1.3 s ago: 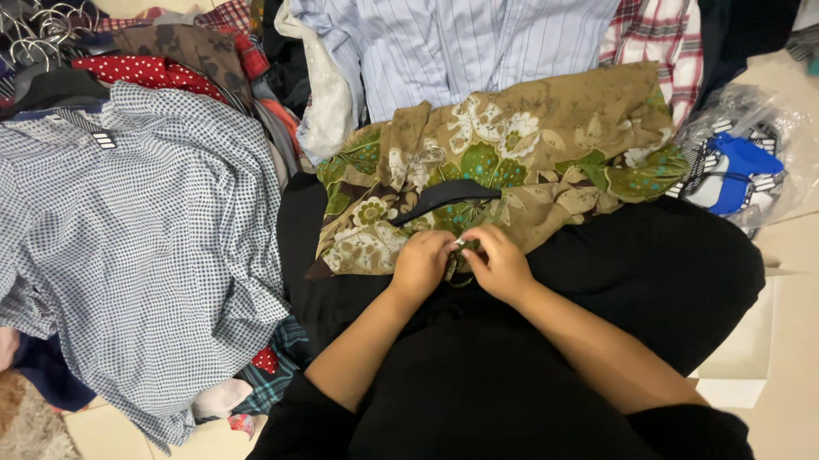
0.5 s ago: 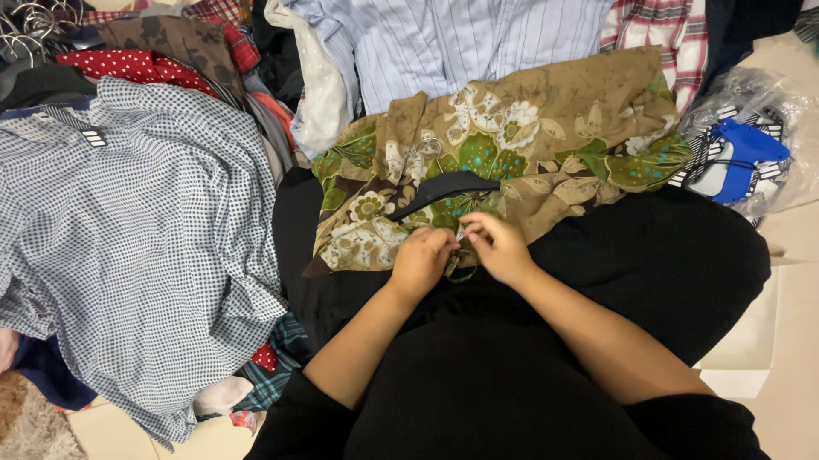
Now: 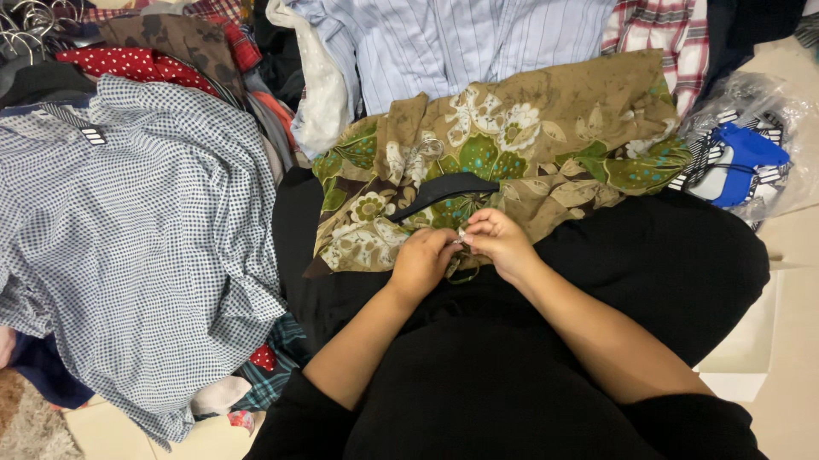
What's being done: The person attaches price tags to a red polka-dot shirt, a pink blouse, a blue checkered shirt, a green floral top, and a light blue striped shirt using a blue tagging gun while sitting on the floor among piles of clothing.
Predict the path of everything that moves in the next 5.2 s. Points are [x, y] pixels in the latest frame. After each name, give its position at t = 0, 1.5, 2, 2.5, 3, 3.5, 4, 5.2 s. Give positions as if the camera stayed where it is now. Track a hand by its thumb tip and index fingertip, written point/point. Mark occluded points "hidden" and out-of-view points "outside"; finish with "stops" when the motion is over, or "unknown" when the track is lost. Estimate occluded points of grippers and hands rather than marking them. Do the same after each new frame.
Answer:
right hand: [466, 246]/[472, 229] [465, 247]/[472, 231] [462, 250]/[458, 242] [464, 257]/[463, 248] [464, 256]/[463, 250] [463, 255]/[462, 250] [483, 238]/[481, 232] [704, 164]/[698, 162]

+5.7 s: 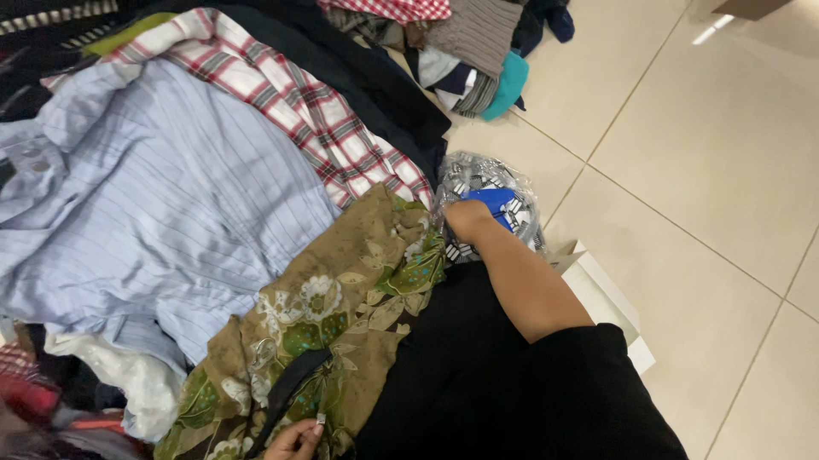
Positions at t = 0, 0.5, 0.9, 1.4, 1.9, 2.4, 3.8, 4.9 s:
green floral top on a black hanger: [317, 326] [312, 341] [295, 354] [293, 360] [285, 364] [303, 344] [300, 340] [283, 360]
black-and-white striped price tag: hidden hidden [459, 244] [340, 432] [342, 431] [354, 417] [344, 413] [344, 423]
blue tagging gun: [493, 202] [493, 202] [493, 202] [493, 202] [493, 202] [493, 202] [505, 189] [380, 398]
left hand: [322, 435]/[322, 433] [329, 436]/[328, 436] [321, 435]/[320, 427] [329, 431]/[327, 424] [329, 441]/[330, 427] [341, 428]/[337, 414] [325, 424]/[325, 414] [330, 431]/[332, 413]
right hand: [465, 235]/[454, 225] [470, 233]/[464, 230] [463, 227]/[456, 213] [341, 425]/[337, 406] [345, 420]/[343, 406] [348, 361]/[351, 347] [489, 215]/[514, 211] [375, 433]/[374, 402]

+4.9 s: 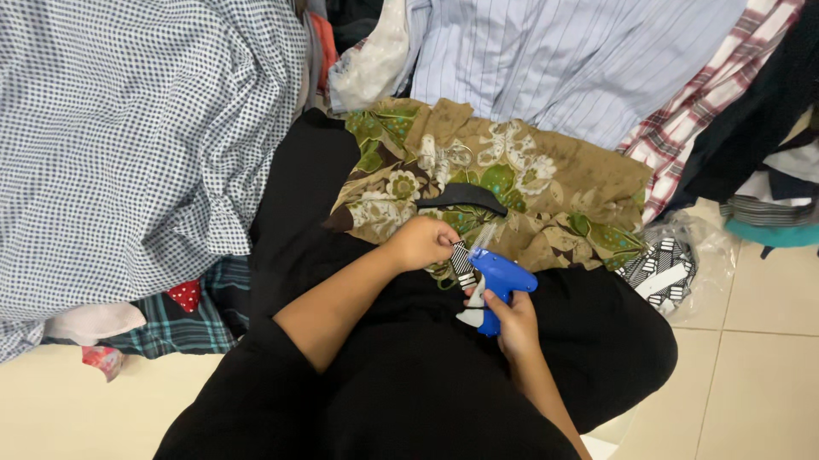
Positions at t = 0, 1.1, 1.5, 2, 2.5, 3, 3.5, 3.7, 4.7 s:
blue tagging gun: [495, 284] [483, 283] [490, 281] [490, 282] [488, 282] [490, 281] [488, 283] [561, 309] [652, 270]
left hand: [451, 258]/[459, 250] [452, 262]/[460, 254] [451, 259]/[467, 229] [456, 262]/[464, 245] [456, 264]/[464, 250] [456, 265]/[462, 250] [447, 240]/[452, 239] [445, 234]/[449, 234] [434, 247]/[437, 237]
right hand: [486, 298]/[494, 281] [470, 301]/[478, 292] [467, 293]/[485, 276] [492, 292]/[483, 283] [482, 293]/[471, 281] [491, 285]/[483, 291] [493, 286]/[482, 288] [569, 312]/[552, 306] [637, 234]/[644, 231]

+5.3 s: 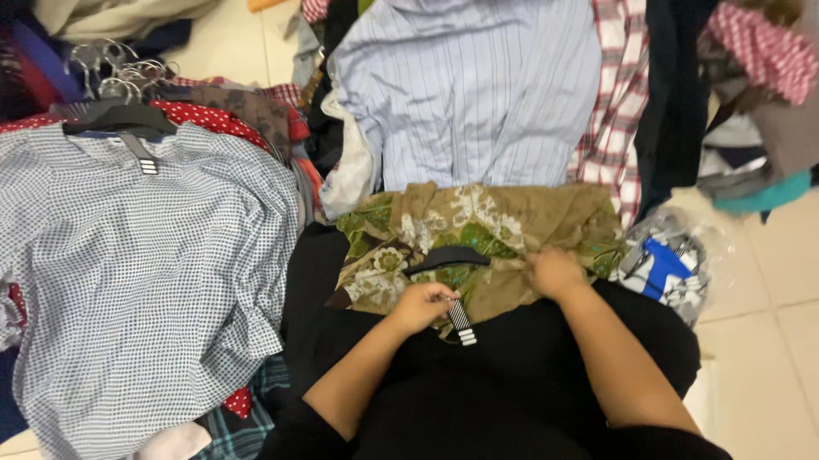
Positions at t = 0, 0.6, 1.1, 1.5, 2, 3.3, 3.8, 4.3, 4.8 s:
green floral top on a black hanger: [471, 245] [525, 163] [573, 93] [360, 62] [19, 330] [199, 270] stops
black-and-white striped price tag: [461, 321] [519, 104] [726, 47] outside [171, 169] [179, 165] stops
light blue striped shirt on a hanger: [467, 96] [467, 96] [467, 96] [467, 96] [467, 96] [467, 96] [502, 101] [510, 134] [490, 251]
left hand: [451, 311]/[455, 303] [402, 238]/[395, 211] [434, 267]/[432, 248] [200, 308]/[199, 280] outside [331, 151]/[328, 139] [408, 47]/[392, 34] [441, 88]/[434, 79] [451, 336]/[458, 321]
right hand: [527, 278]/[534, 275] [697, 175]/[713, 184] outside [587, 185]/[565, 175] [254, 120]/[265, 102] [502, 261]/[518, 257] unknown

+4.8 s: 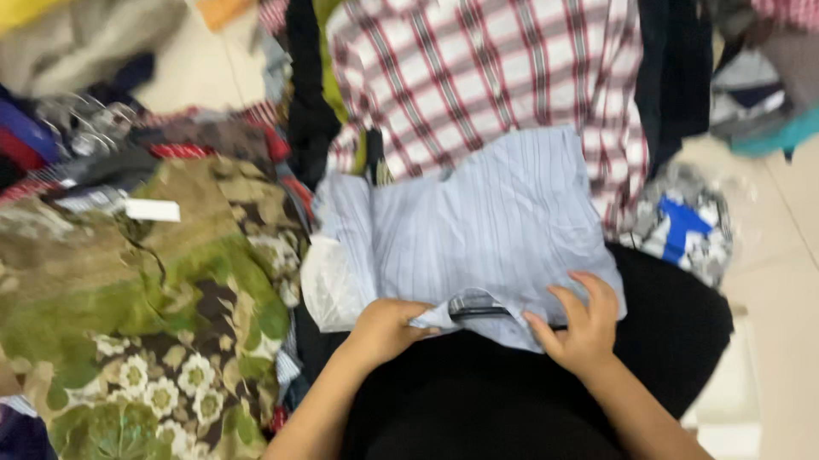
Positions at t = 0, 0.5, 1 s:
left hand: [436, 340]/[441, 322] [498, 373]/[498, 332] [495, 326]/[500, 309]
right hand: [528, 321]/[553, 296] [524, 334]/[526, 340] [529, 317]/[536, 344]

